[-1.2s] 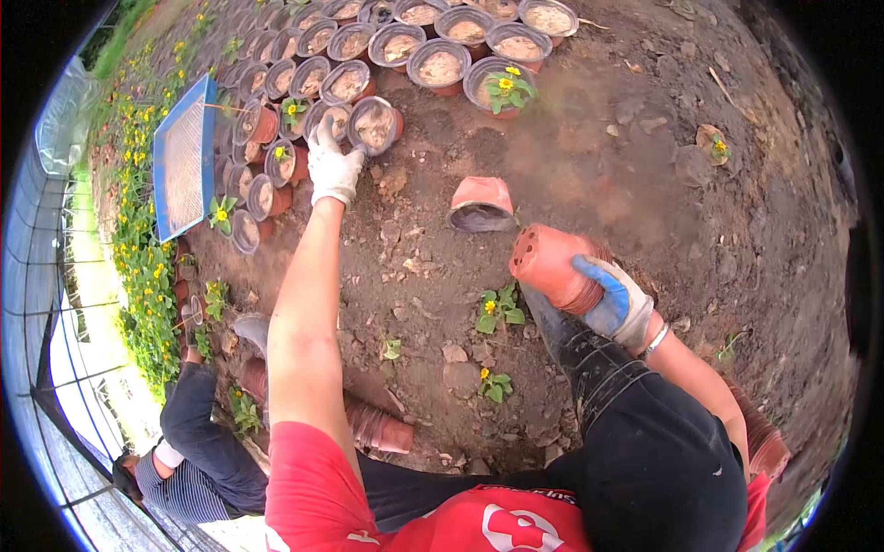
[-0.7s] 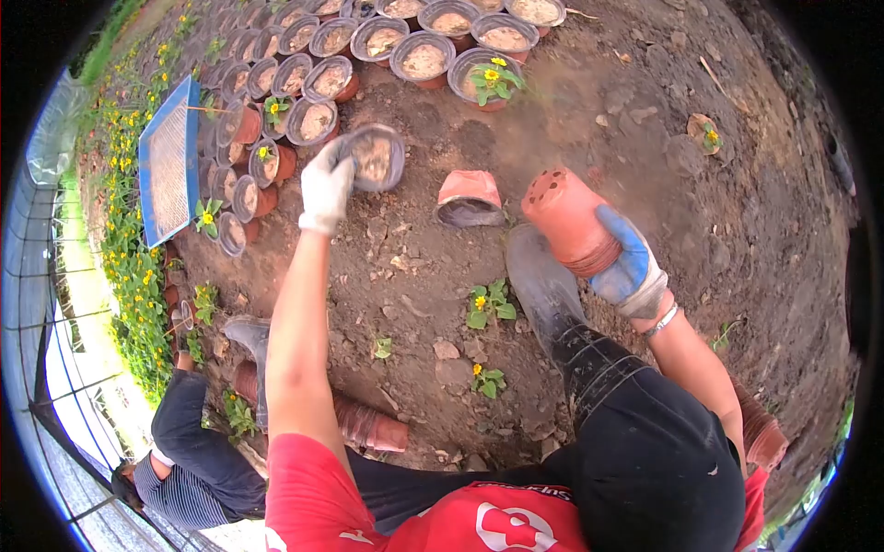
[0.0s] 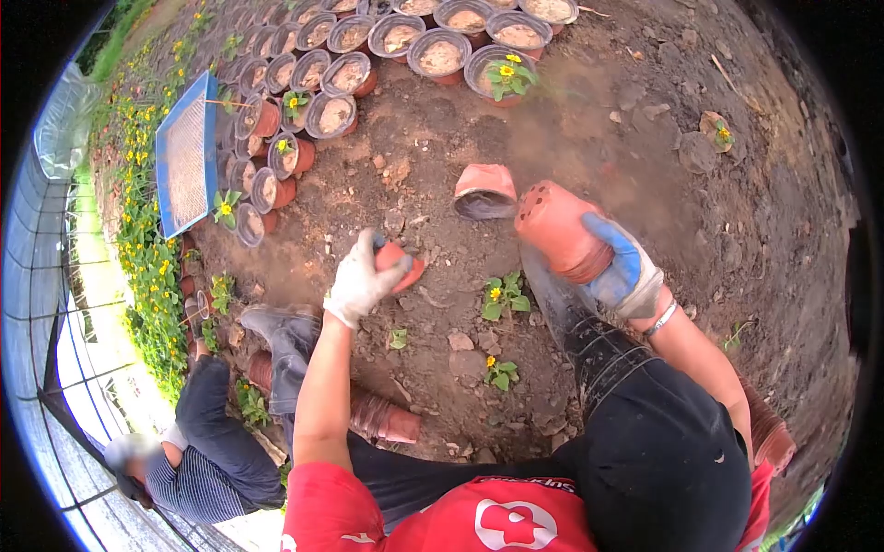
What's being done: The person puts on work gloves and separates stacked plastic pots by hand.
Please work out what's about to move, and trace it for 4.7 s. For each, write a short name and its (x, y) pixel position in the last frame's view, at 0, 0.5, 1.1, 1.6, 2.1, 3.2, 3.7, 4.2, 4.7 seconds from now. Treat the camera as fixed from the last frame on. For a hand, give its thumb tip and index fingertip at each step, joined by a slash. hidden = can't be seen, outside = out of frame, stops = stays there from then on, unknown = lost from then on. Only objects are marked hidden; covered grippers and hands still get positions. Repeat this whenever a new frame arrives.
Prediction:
stack of terracotta-colored plastic pots: (565, 232) (548, 244) (541, 254) (569, 255) (572, 228) (590, 228) (590, 234) (583, 246) (581, 245)
terracotta-colored plastic pot with dark interior: (398, 268) (398, 304) (467, 235) (513, 242) (499, 210) (567, 204) (569, 211) hidden hidden
dented terracotta-colored plastic pot: (485, 190) (485, 190) (485, 190) (485, 190) (485, 190) (485, 190) (461, 204) (522, 210) (534, 219)
left hand: (406, 264)/(380, 246) (395, 302)/(373, 280) (469, 256)/(436, 195) (535, 272)/(504, 193) (525, 227)/(456, 186) (491, 169)/(445, 143) (459, 197)/(447, 189) (520, 202)/(481, 170) (546, 238)/(501, 191)
right hand: (590, 217)/(562, 207) (573, 227)/(550, 221) (552, 250)/(537, 236) (579, 250)/(556, 233) (588, 219)/(561, 200) (606, 218)/(590, 205) (606, 221)/(589, 207) (593, 245)/(581, 227) (593, 268)/(579, 238)

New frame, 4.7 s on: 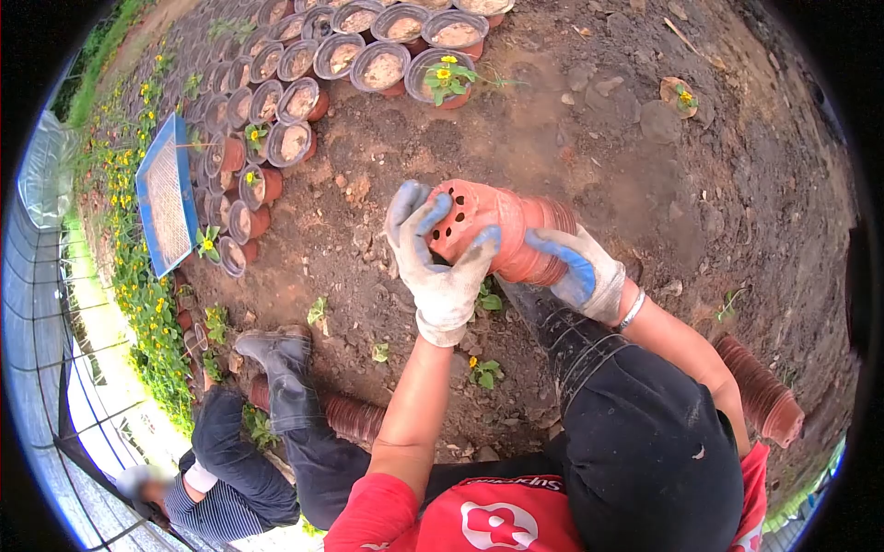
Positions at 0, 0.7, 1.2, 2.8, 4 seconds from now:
stack of terracotta-colored plastic pots: (529, 239) (525, 242) (523, 243) (508, 245) (469, 254)
dented terracotta-colored plastic pot: (470, 222) (472, 222) (468, 225) (457, 244) (421, 261)
left hand: (492, 238)/(436, 199) (508, 241)/(438, 188) (495, 239)/(441, 194) (492, 263)/(445, 219) (474, 281)/(433, 238)
right hand: (544, 261)/(526, 233) (549, 236)/(528, 219) (537, 263)/(519, 244) (527, 237)/(516, 212) (491, 281)/(486, 234)

